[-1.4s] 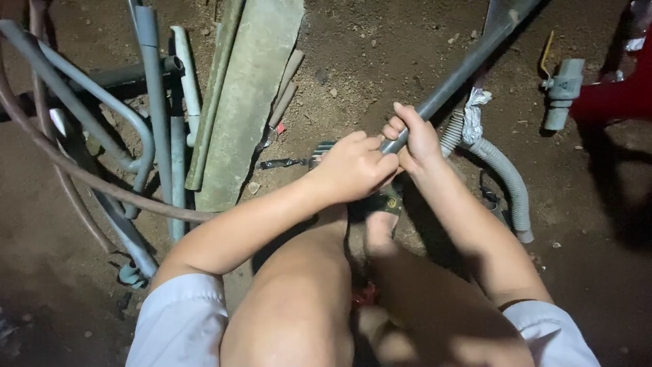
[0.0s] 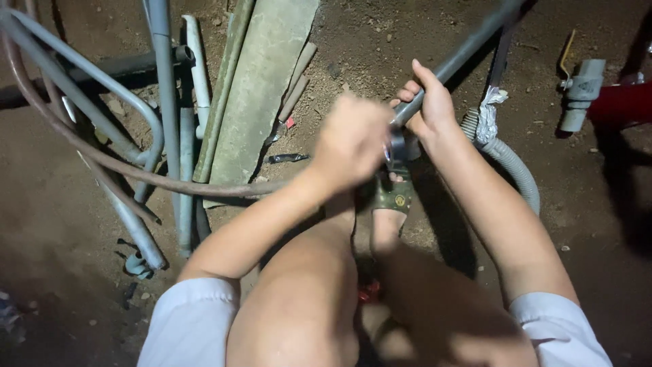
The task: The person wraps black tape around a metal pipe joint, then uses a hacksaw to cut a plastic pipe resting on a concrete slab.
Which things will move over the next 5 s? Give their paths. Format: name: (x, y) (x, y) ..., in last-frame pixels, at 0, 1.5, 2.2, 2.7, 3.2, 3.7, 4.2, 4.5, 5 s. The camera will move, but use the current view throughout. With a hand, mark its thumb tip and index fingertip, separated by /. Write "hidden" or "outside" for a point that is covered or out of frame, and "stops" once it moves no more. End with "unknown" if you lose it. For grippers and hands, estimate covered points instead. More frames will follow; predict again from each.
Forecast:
black tape roll: (399, 149) (393, 141) (390, 140) (394, 138) (398, 137) (389, 144) (384, 146) (381, 150) (371, 157)
long gray pipe: (458, 58) (441, 64) (420, 65) (421, 70) (422, 72) (418, 73) stops
brown flexible hose: (112, 165) (106, 167) (102, 160) (104, 161) (106, 162) (106, 163) (104, 160) stops
left hand: (383, 130)/(391, 120) (377, 111)/(370, 114) (388, 120)/(368, 128) (384, 139)/(371, 134) (388, 135)/(373, 134) (382, 143)/(366, 141) (380, 152)/(366, 141) (372, 155)/(362, 144) (367, 157)/(368, 147)
right hand: (414, 60)/(420, 80) (393, 151)/(401, 129) (372, 157)/(376, 155) (384, 157)/(385, 159) (392, 164)/(392, 167) (387, 161)/(388, 161) (413, 146)/(413, 143) (414, 146)/(413, 145) (421, 142)/(421, 146)

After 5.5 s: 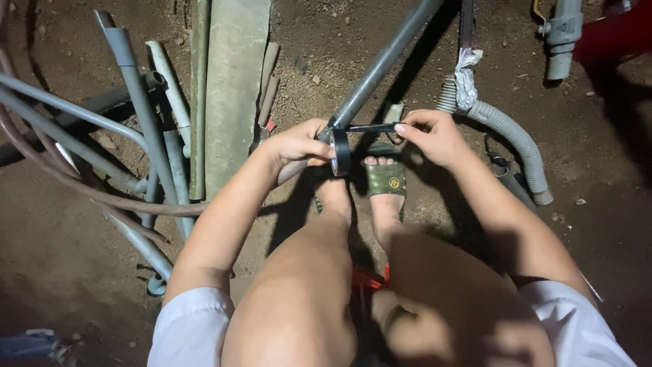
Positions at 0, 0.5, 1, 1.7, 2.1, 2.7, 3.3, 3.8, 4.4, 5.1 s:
black tape roll: (339, 152) (340, 148) (344, 146) (370, 145) (381, 144) (385, 143) (386, 141) (387, 139) (385, 128) (401, 29)
long gray pipe: (383, 63) (384, 61) (386, 58) (405, 53) (413, 51) (410, 54) (410, 54) (409, 58) (411, 60) (403, 75)
brown flexible hose: (90, 192) (88, 191) (86, 193) (97, 198) (104, 200) (103, 201) (103, 201) (104, 202) (106, 202) (96, 206)
left hand: (338, 157)/(336, 152) (336, 153)/(335, 146) (339, 151)/(336, 144) (349, 115)/(363, 112) (349, 122)/(349, 123) (338, 107)/(334, 110) (340, 109)/(343, 104) (362, 149)/(357, 118) (367, 150)/(358, 129) (360, 126)/(345, 109)
right hand: (398, 131)/(401, 134) (403, 125)/(408, 132) (403, 121)/(407, 130) (365, 138)/(367, 123) (372, 140)/(371, 125) (378, 146)/(380, 133) (377, 146)/(379, 130) (377, 144)/(378, 127) (375, 133)/(373, 116) (380, 10)/outside

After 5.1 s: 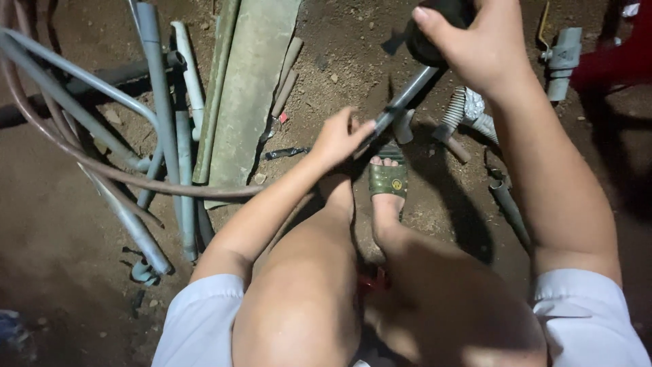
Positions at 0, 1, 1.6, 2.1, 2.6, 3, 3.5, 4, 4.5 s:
black tape roll: (436, 31) (423, 144) (429, 136) (446, 172) (450, 185) (457, 189) (461, 194) (458, 191) (457, 188)
long gray pipe: (420, 82) (433, 67) stops
left hand: (375, 125)/(360, 109) (342, 72)/(333, 70) (330, 70)/(325, 74) (350, 97)/(351, 101) (359, 117)/(356, 112) (369, 140)/(374, 112) (384, 175)/(385, 169) (367, 151)/(368, 149) (383, 143)/(391, 138)
right hand: (419, 11)/outside (415, 159)/(425, 141) (413, 155)/(425, 155) (437, 171)/(444, 158) (443, 189)/(448, 174) (453, 205)/(456, 189) (472, 209)/(469, 197) (471, 205)/(470, 193) (460, 204)/(461, 193)

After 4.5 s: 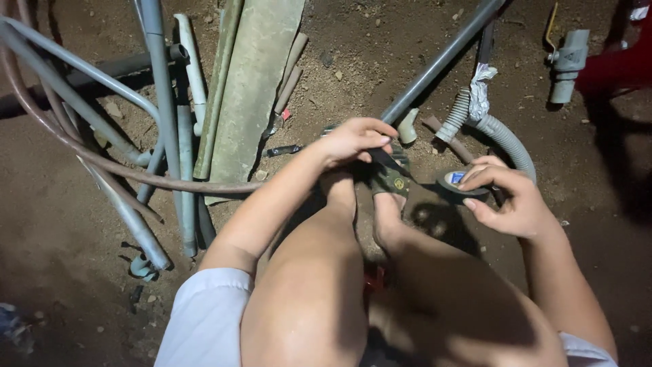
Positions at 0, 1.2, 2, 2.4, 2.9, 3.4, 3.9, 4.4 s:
black tape roll: (463, 187) (547, 145) (445, 173) (446, 193) (448, 183) (445, 171) (444, 130) (452, 132)
left hand: (388, 140)/(396, 135) (361, 183)/(369, 162) (405, 170)/(409, 148) (396, 173)/(398, 170) (403, 178)/(404, 163) (407, 159)/(405, 149) (413, 105)/(403, 104) (416, 127)/(412, 112)
right hand: (465, 202)/(467, 192) (520, 166)/(522, 173) (416, 173)/(424, 151) (422, 186)/(413, 160) (424, 175)/(430, 172) (419, 167)/(425, 164) (420, 126)/(427, 124) (429, 131)/(432, 126)

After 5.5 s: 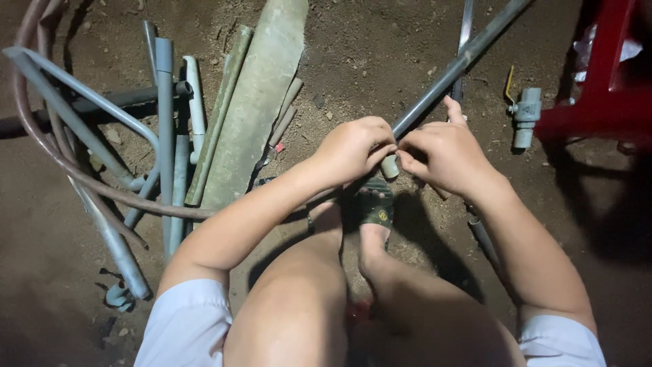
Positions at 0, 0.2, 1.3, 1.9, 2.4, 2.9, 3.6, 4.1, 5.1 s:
black tape roll: hidden hidden hidden (410, 150) (423, 162) (443, 145) (392, 157) hidden hidden
long gray pipe: (458, 67) (458, 67) (458, 67) (458, 67) (458, 67) (458, 67) (458, 67) (458, 67) (431, 101)
left hand: (392, 148)/(390, 150) (394, 140)/(393, 143) (384, 112)/(382, 115) (384, 115)/(386, 119) (391, 127)/(395, 128) (327, 101)/(330, 107) (333, 104)/(341, 105) (339, 103)/(342, 112) (340, 120)/(337, 123)
right hand: (401, 158)/(405, 150) (399, 154)/(405, 146) (397, 143)/(400, 140) (416, 136)/(408, 125) (439, 140)/(428, 149) (420, 162)/(434, 157) (373, 191)/(374, 172) (388, 169)/(401, 139) (380, 148)/(380, 154)

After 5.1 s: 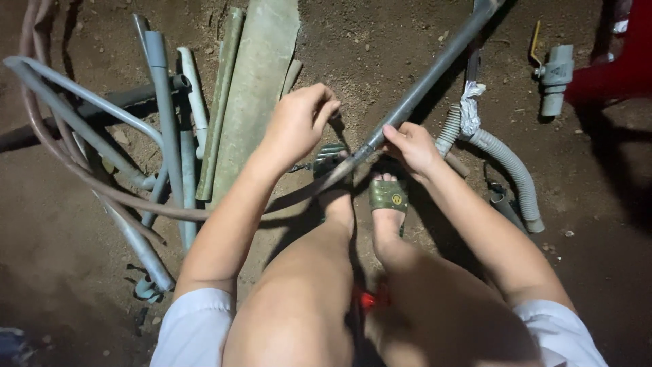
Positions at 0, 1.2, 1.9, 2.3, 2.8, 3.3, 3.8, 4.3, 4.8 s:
black tape roll: hidden hidden (347, 118) (347, 118) (347, 118) (359, 117) (365, 117) (425, 171) (450, 152)
long gray pipe: (433, 73) (429, 64) (434, 60) (429, 63) (428, 57) (461, 51) (464, 50) (432, 48) (426, 40)
left hand: (336, 102)/(333, 106) (361, 133)/(358, 136) (371, 168)/(348, 113) (369, 164)/(363, 125) (371, 156)/(366, 124) (383, 145)/(381, 121) (378, 140)/(379, 120) (356, 122)/(362, 122) (352, 117)/(357, 129)
right hand: (386, 128)/(387, 134) (386, 119)/(388, 124) (384, 119)/(387, 125) (380, 115)/(387, 124) (368, 159)/(382, 153) (371, 145)/(379, 135) (365, 134)/(375, 116) (407, 178)/(393, 168) (426, 178)/(426, 154)

